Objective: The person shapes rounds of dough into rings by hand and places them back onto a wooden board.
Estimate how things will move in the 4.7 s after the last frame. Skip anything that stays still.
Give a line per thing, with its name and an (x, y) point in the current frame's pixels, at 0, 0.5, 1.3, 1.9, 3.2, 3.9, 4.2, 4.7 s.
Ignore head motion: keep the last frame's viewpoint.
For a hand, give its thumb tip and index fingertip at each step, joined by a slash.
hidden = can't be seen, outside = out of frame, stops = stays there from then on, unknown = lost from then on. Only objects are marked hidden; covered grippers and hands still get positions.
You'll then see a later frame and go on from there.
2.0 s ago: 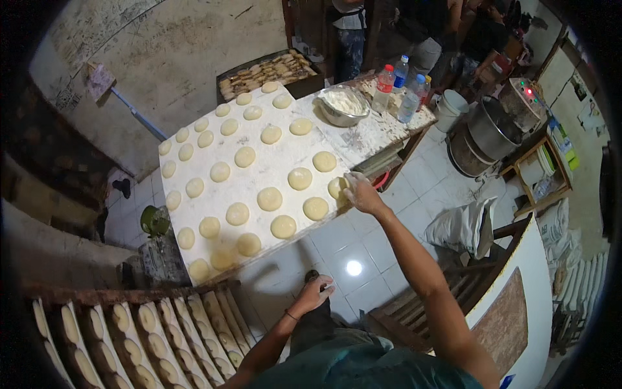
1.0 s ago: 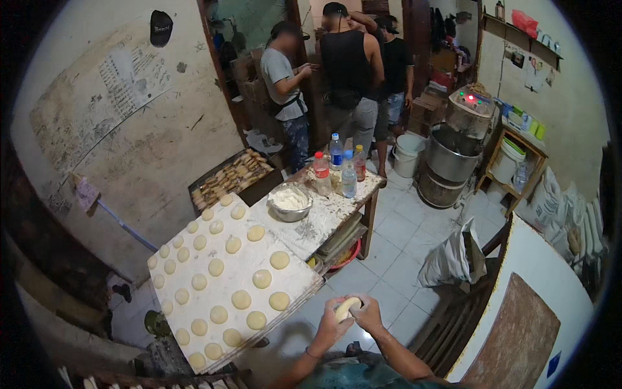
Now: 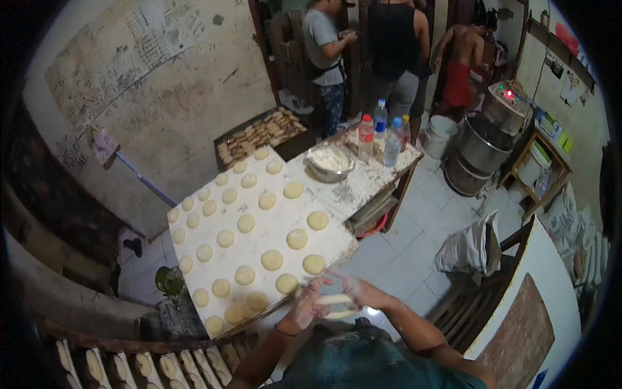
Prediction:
pale dough piece: (335, 306) (338, 300) (336, 237) stops
pale dough piece: (318, 220) (318, 220) (321, 225) (323, 233) (274, 306) (324, 233) (316, 213) (316, 213)
left hand: (311, 285)/(330, 284) (333, 283)/(340, 268) (337, 256)/(333, 244) (323, 243)/(319, 235) (256, 282)/(276, 286) (314, 222)/(310, 213) (314, 221)/(305, 204) (312, 227)/(307, 212)
right hand: (337, 290)/(331, 280) (348, 277)/(335, 280) (323, 231)/(318, 223) (328, 244)/(327, 231) (274, 291)/(266, 275) (338, 215)/(330, 218) (340, 199)/(340, 197) (301, 200)/(298, 191)

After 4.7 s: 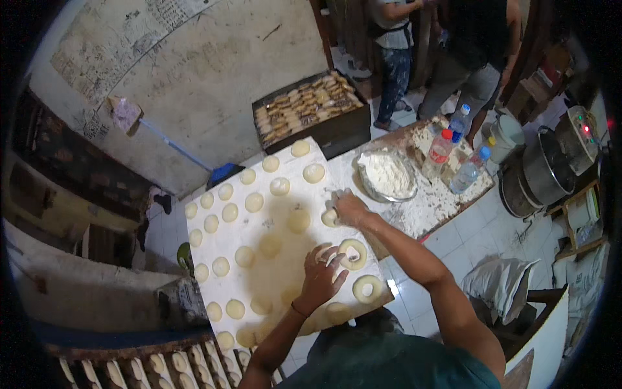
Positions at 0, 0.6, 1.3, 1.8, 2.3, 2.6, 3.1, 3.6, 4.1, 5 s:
pale dough piece: (331, 217) (320, 311) (279, 370) (296, 335) (335, 245) (334, 213) stops
pale dough piece: (314, 172) (314, 172) (314, 172) (314, 172) (314, 172) (314, 172) (317, 177) (316, 263) (279, 333) (310, 274)
left hand: (344, 271)/(341, 254) (321, 317)/(315, 300) (273, 362)/(268, 339) (258, 317)/(277, 315) (324, 229)/(319, 216) (329, 219)/(318, 201) (332, 242)/(325, 225) (316, 264)/(307, 248) (269, 333)/(264, 314) (287, 260)/(299, 253)
right hand: (337, 221)/(336, 209) (325, 311)/(326, 300) (288, 355)/(272, 344) (319, 322)/(304, 309) (357, 223)/(346, 223) (361, 198)/(362, 194) (320, 177)/(317, 171) (318, 269)/(318, 253) (287, 326)/(286, 309) (339, 251)/(335, 250)

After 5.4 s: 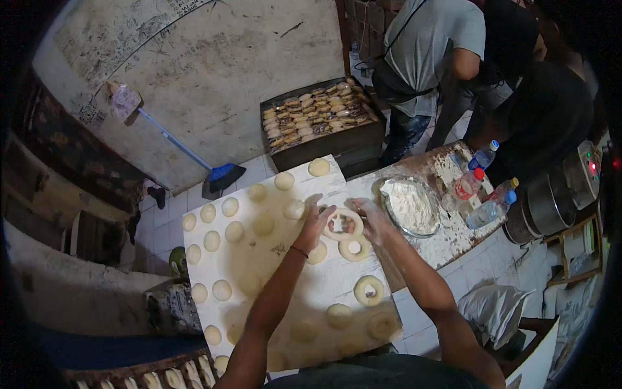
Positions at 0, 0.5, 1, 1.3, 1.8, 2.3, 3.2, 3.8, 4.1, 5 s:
pale dough piece: (342, 224) (337, 208) stops
pale dough piece: (319, 167) (320, 167) (337, 182) (340, 283) (287, 370) outside (331, 274) (319, 172) stops
pale dough piece: (350, 347) (350, 347) (350, 347) (350, 347) (350, 347) (350, 347) (350, 347) hidden hidden (339, 387)
left hand: (331, 211)/(323, 199) (341, 227)/(339, 215) (324, 231)/(314, 212) (339, 282)/(331, 262) (283, 362)/(275, 352) (249, 363)/(258, 349) (307, 251)/(330, 248) (319, 177)/(311, 162) (325, 194)/(318, 178) outside/(336, 386)
right hand: (356, 205)/(348, 204) (319, 165)/(313, 160) (338, 194)/(336, 179) (340, 281)/(343, 268) (298, 357)/(298, 344) (310, 376)/(286, 360) (347, 240)/(338, 242) (366, 169)/(366, 165) (355, 332)/(349, 320) outside/(346, 385)

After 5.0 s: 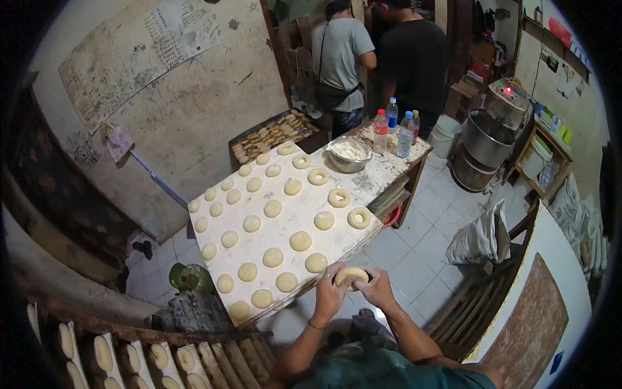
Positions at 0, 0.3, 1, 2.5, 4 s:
pale dough piece: (351, 275) (361, 285) (436, 328) (340, 238) (340, 238)
pale dough piece: (316, 263) (316, 263) (316, 263) (319, 267) (421, 334)
left hand: (355, 277)/(345, 265) (354, 283)/(349, 267) (421, 305)/(427, 299) (305, 260)/(293, 246) (396, 298)/(411, 289)
right hand: (354, 279)/(355, 268) (373, 290)/(371, 278) (450, 296)/(429, 290) (325, 274)/(319, 262) (441, 308)/(423, 294)

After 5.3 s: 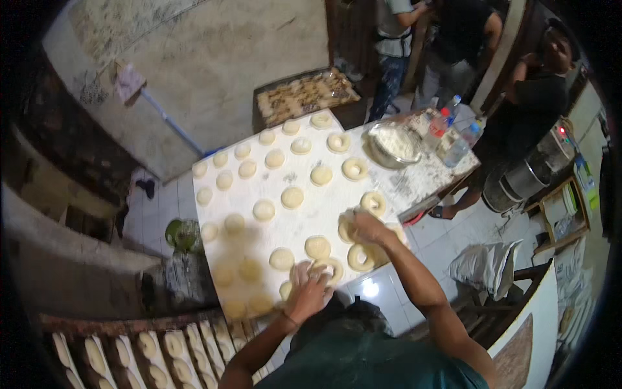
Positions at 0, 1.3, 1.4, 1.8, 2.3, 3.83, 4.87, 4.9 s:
pale dough piece: (349, 229) (443, 346) (445, 351) (446, 327) (359, 274) (345, 222) stops
pale dough piece: (317, 247) (317, 247) (317, 247) (317, 247) (317, 247) (393, 295) (404, 318) (398, 322)
left hand: (332, 289)/(329, 276) (433, 337)/(441, 321) (433, 330)/(444, 317) (421, 308)/(431, 305) (351, 252)/(351, 241) (383, 288)/(381, 275) (380, 312)/(393, 303) (377, 315)/(391, 307)
right hand: (353, 230)/(350, 219) (464, 325)/(459, 315) (467, 333)/(461, 334) (475, 304)/(465, 300) (379, 257)/(366, 258) (402, 303)/(404, 291) (429, 298)/(420, 300) (423, 296)/(413, 299)

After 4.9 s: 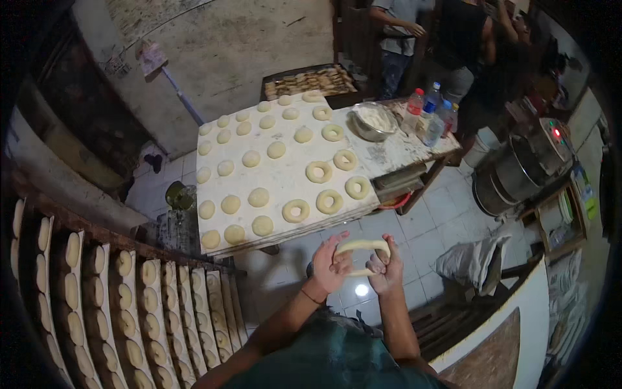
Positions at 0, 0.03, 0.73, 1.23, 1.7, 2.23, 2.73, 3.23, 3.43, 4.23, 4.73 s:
pale dough piece: (363, 258) (356, 260) (288, 188) stops
pale dough piece: (303, 134) (303, 134) (303, 134) (309, 147) (376, 205) (431, 279) (405, 257) (309, 174) (311, 149) (304, 141) (304, 141)
pale dough piece: (276, 149) (276, 149) (276, 149) (276, 149) (276, 149) (276, 149) (276, 149) (276, 149) (276, 149) (287, 153) (382, 204)
left hand: (337, 242)/(351, 237) (333, 245)/(349, 241) (288, 199)/(283, 185) (295, 173)/(288, 157) (372, 215)/(372, 196) (406, 254)/(423, 249) (384, 223)/(395, 228) (307, 157)/(309, 158) (307, 145)/(299, 139) (286, 163)/(280, 156) (382, 214)/(381, 194)
right hand: (389, 240)/(380, 241) (383, 237)/(372, 238) (315, 150)/(314, 143) (308, 156)/(311, 147) (377, 207)/(381, 198) (449, 266)/(445, 248) (438, 236)/(422, 229) (329, 159)/(318, 162) (324, 138)/(322, 140) (289, 158)/(293, 152) (384, 204)/(387, 197)

